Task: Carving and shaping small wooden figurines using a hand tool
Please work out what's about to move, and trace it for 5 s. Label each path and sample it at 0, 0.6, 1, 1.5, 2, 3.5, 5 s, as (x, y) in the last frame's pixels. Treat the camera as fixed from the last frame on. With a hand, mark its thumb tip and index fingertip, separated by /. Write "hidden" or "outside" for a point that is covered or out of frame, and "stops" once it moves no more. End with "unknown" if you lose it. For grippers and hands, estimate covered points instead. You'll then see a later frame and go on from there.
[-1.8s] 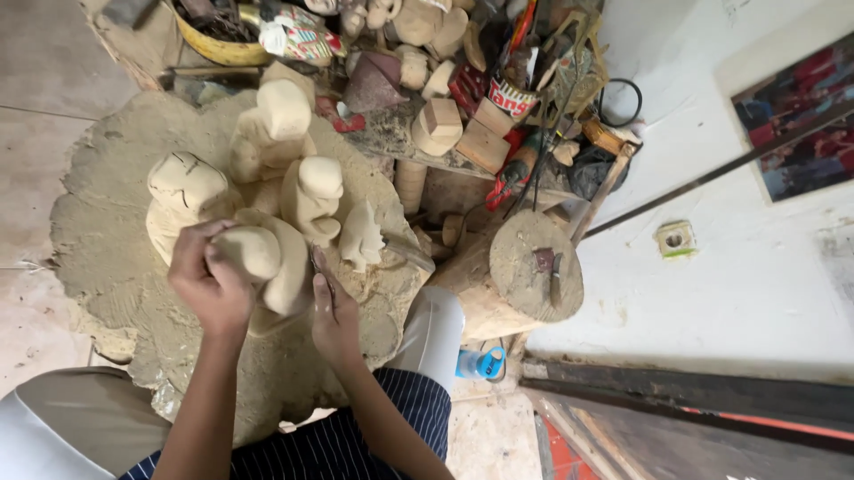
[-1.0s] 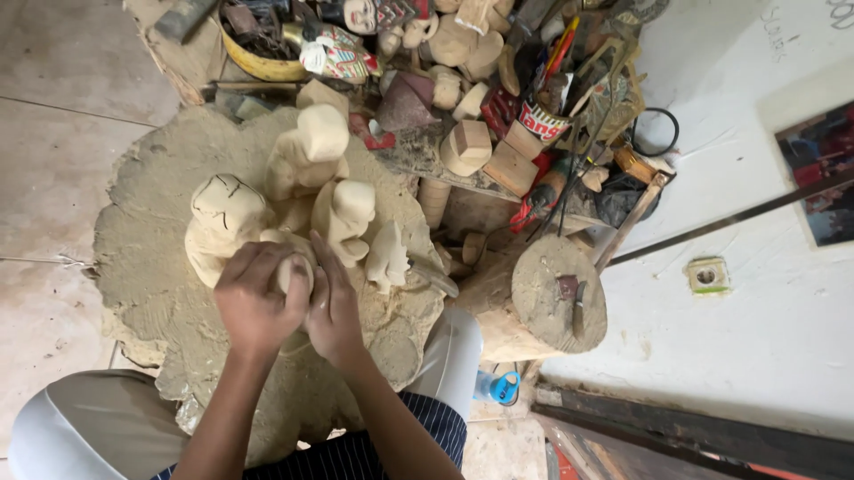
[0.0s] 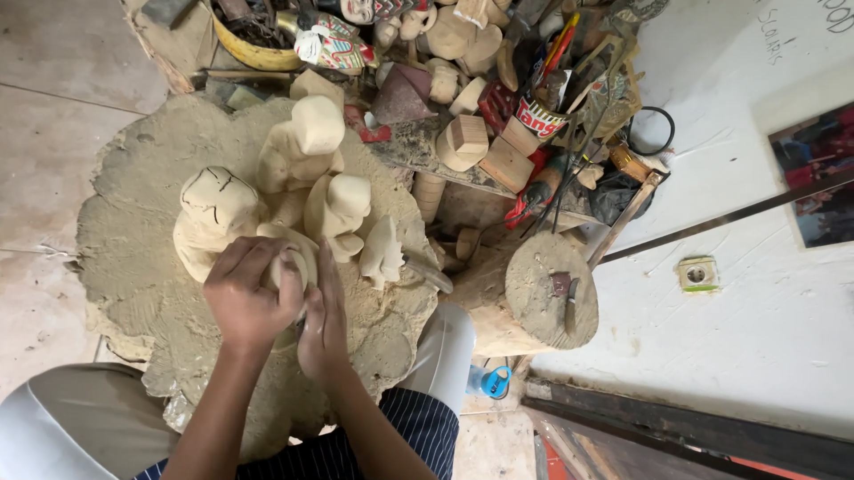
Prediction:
small folded piece of sandpaper: (300, 324) (293, 335) (292, 340) (299, 339) (313, 293) (302, 321) (312, 320)
left hand: (282, 251)/(291, 249) (266, 251)/(277, 246) (266, 252)/(280, 249) (265, 253)/(277, 248) stops
right hand: (318, 290)/(320, 245) (308, 278)/(316, 227) (305, 276)/(329, 296) (329, 280)/(326, 297) (316, 263)/(313, 276) (321, 246)/(318, 247) (326, 218)/(315, 261)

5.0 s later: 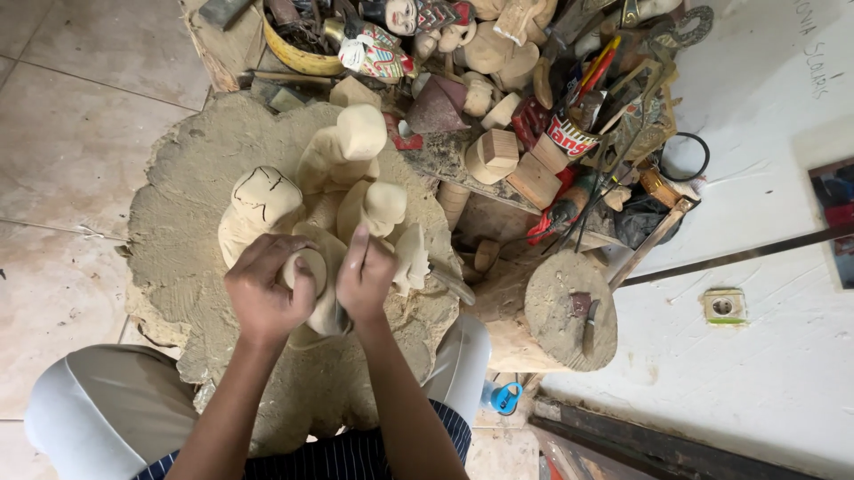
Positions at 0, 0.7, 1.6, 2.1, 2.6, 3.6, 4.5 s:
pale wooden figurine with round end: (315, 273) (317, 272) (324, 270) (315, 272) (316, 284) (341, 285) (356, 290)
small folded piece of sandpaper: (343, 320) (325, 337) (342, 320) (342, 310) (336, 277) (376, 279) (380, 278)
left hand: (302, 256)/(311, 247) (300, 256)/(310, 246) (302, 255)/(312, 246) (302, 255)/(310, 243) (297, 250)/(310, 241) (323, 259)/(330, 251) (354, 268)/(360, 258)
right hand: (363, 222)/(349, 263) (358, 270)/(346, 306) (378, 244)/(359, 283) (354, 220)/(342, 256) (350, 198)/(350, 224) (374, 291)/(369, 268) (386, 280)/(369, 292)

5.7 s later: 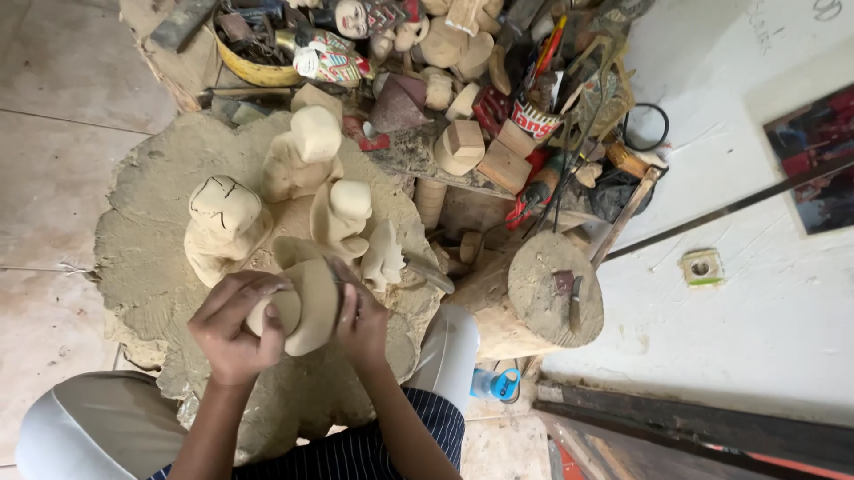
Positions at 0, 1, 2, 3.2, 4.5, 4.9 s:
pale wooden figurine with round end: (302, 300) (290, 282) (291, 286) (287, 283) (295, 306) (276, 316)
small folded piece of sandpaper: (338, 277) (332, 280) (330, 294) (321, 265) (326, 274) (309, 297)
left hand: (277, 301)/(286, 286) (259, 253)/(270, 244) (247, 253)/(261, 241) (261, 249)/(271, 239) (268, 315)/(279, 295) (241, 333)/(259, 310)
right hand: (345, 282)/(328, 273) (335, 301)/(334, 279) (331, 315)/(334, 285) (330, 277)/(326, 260) (346, 284)/(328, 267) (303, 302)/(298, 274)

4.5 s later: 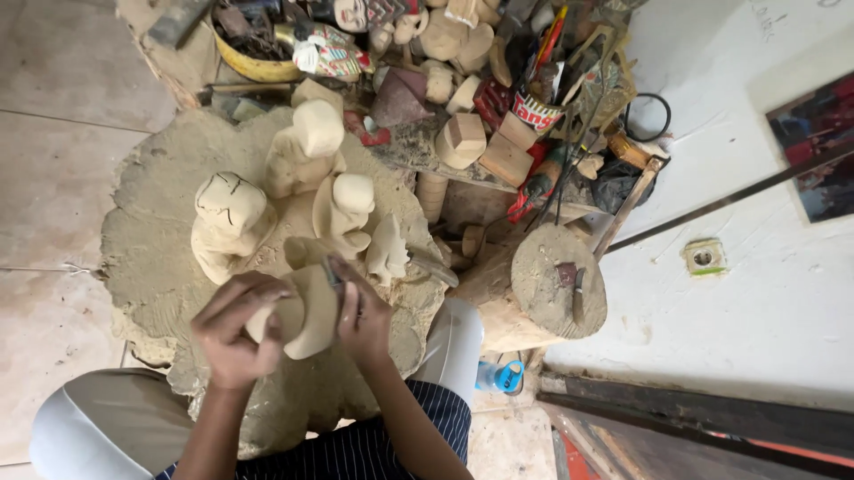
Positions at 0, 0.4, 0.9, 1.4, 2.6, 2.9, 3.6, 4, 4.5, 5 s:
pale wooden figurine with round end: (302, 304) (283, 313) (286, 315) (285, 310) (300, 285) (294, 283) (286, 280) (293, 279) stops
small folded piece of sandpaper: (331, 272) (315, 294) (309, 279) (320, 283) (346, 280) (338, 265) (310, 278) (330, 275) (321, 280) (345, 283)
left hand: (275, 313)/(285, 292) (249, 330)/(266, 308) (249, 340)/(264, 316) (240, 332)/(250, 305) (285, 258)/(282, 249) (272, 257)/(272, 248) stops
right hand: (350, 282)/(333, 266) (309, 300)/(304, 272) (323, 290)/(312, 279) (334, 287)/(325, 263) (346, 279)/(349, 273) (330, 268)/(334, 256) (316, 285)/(307, 270) (331, 287)/(323, 289) (332, 288)/(324, 265) (343, 280)/(349, 274)

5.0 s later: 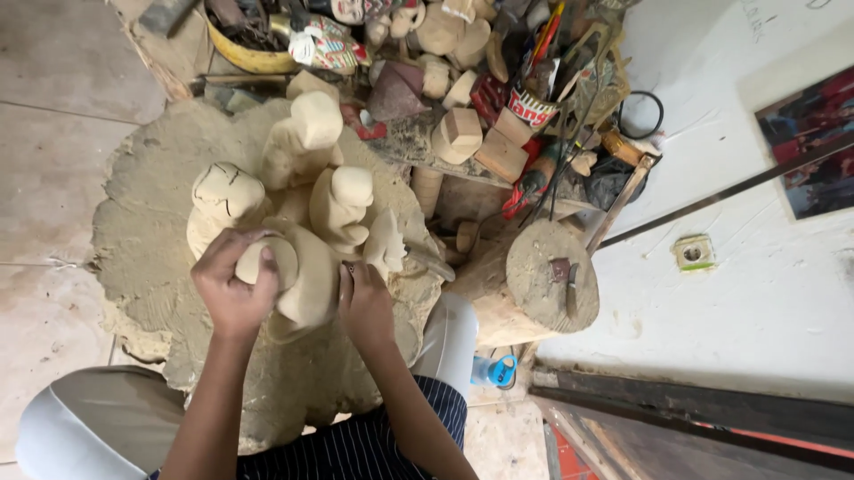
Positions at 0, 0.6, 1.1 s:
left hand: (268, 244)/(270, 234) (272, 245)/(273, 233) (292, 248)/(292, 238)
right hand: (342, 269)/(348, 262) (314, 239)/(318, 278) (334, 241)/(334, 285)

